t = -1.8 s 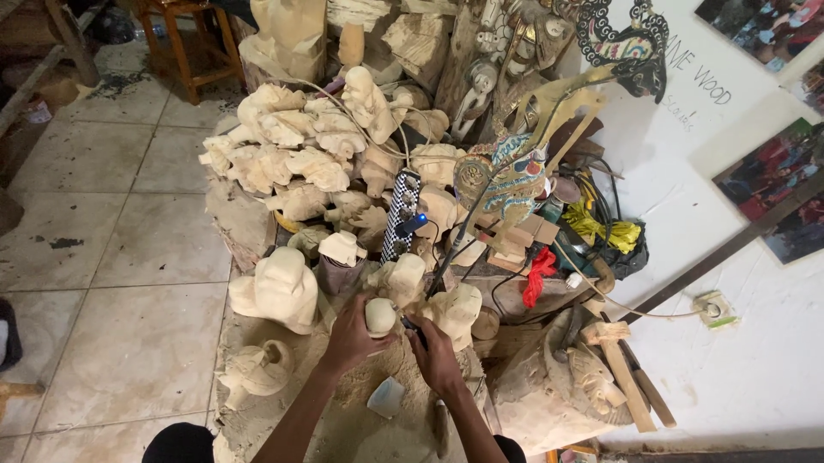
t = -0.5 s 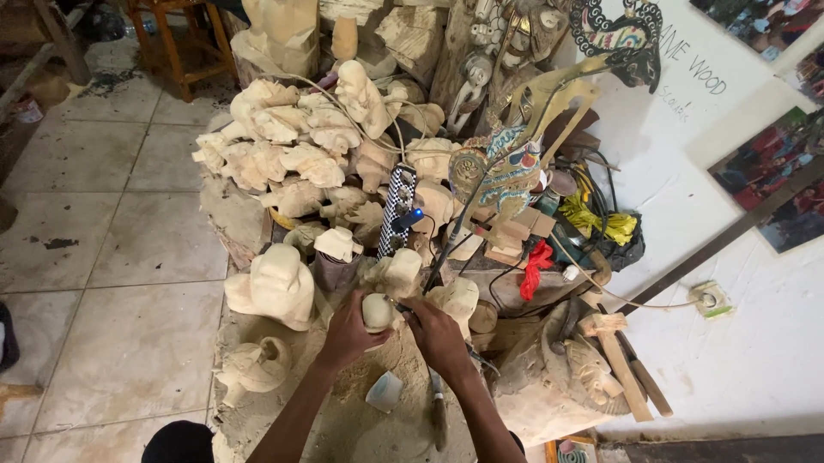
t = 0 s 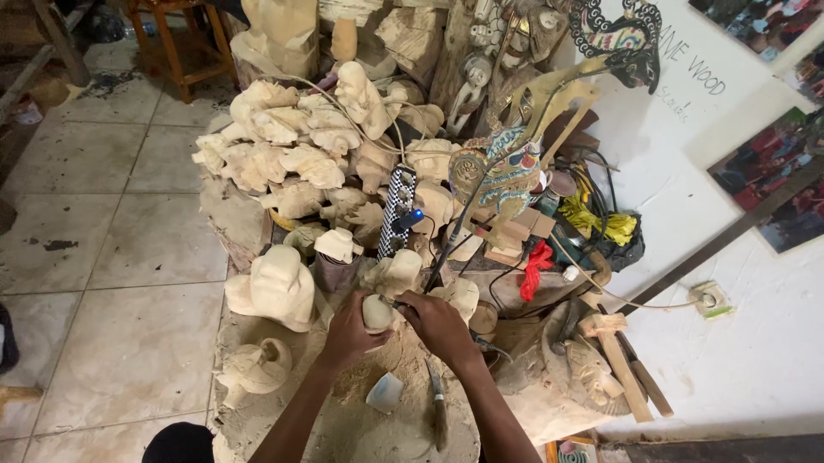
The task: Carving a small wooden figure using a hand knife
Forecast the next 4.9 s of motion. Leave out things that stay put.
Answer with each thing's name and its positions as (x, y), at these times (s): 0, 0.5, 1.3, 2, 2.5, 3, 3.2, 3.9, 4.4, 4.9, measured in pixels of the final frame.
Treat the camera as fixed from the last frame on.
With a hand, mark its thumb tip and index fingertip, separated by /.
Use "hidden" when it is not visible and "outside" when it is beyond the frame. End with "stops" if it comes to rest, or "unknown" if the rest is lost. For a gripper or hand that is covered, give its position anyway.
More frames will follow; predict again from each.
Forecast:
dark-handled carving tool: (403, 307) (401, 305) (400, 304) (401, 309) (401, 311) (402, 311) (404, 311) (407, 314) (409, 317) (405, 325)
right hand: (397, 306)/(396, 309) (397, 306)/(397, 307) (398, 304)/(393, 305) (398, 308)/(395, 311) (397, 310)/(395, 314) (397, 313)/(395, 313) (398, 311)/(394, 314) (401, 318)/(395, 308) (403, 319)/(395, 312) (403, 329)/(402, 316)

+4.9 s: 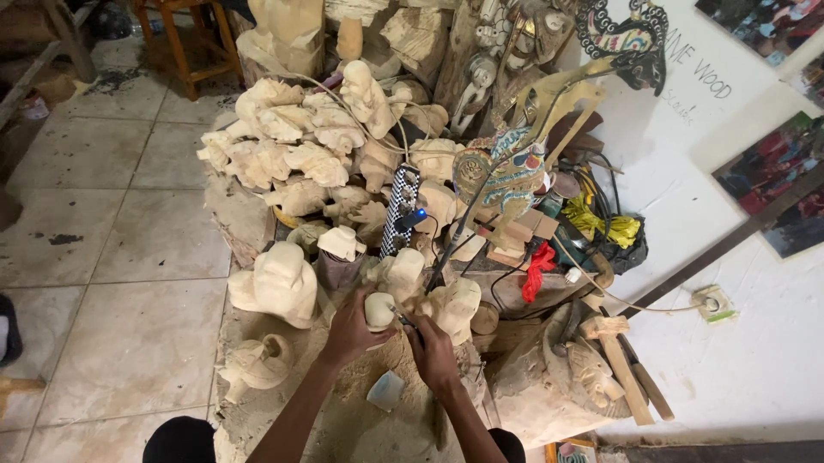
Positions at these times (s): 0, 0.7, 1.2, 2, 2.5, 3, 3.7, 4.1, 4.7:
right hand: (405, 327)/(404, 314) (403, 334)/(403, 322) (400, 335)/(399, 328) (397, 337)/(397, 331) (406, 328)/(406, 318) (407, 323)/(408, 307) (407, 320)/(407, 310) (405, 326)/(404, 314) (403, 330)/(401, 320)

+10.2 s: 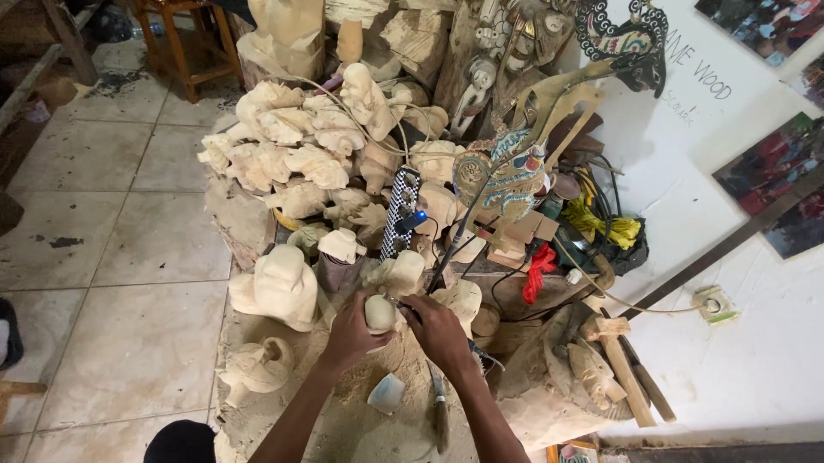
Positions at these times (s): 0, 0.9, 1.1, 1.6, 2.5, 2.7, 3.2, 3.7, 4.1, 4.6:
dark-handled carving tool: (406, 307) (402, 322) (408, 317) (410, 319) (410, 327) stops
right hand: (402, 309)/(396, 300) (397, 322)/(392, 312) (403, 320)/(400, 309) (407, 320)/(404, 311) (404, 327)/(403, 319) (402, 329)/(401, 321) (406, 329)/(407, 320) (406, 332)/(405, 323) (400, 338)/(398, 329) (401, 334)/(399, 326)

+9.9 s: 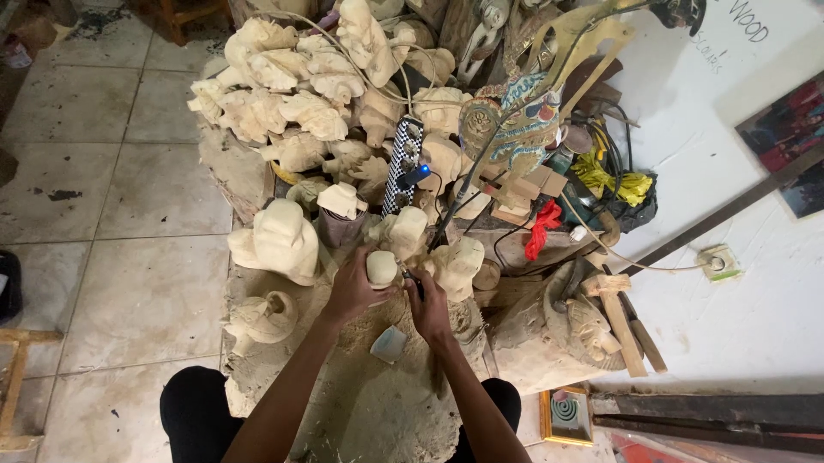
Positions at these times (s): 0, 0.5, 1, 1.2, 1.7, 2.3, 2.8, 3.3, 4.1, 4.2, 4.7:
left hand: (399, 289)/(373, 244) (398, 288)/(374, 246) (400, 287)/(375, 244) (398, 286)/(374, 244) (397, 287)/(375, 244) (391, 293)/(381, 237) (395, 293)/(384, 236) (398, 297)/(386, 240) (403, 280)/(381, 226) stops

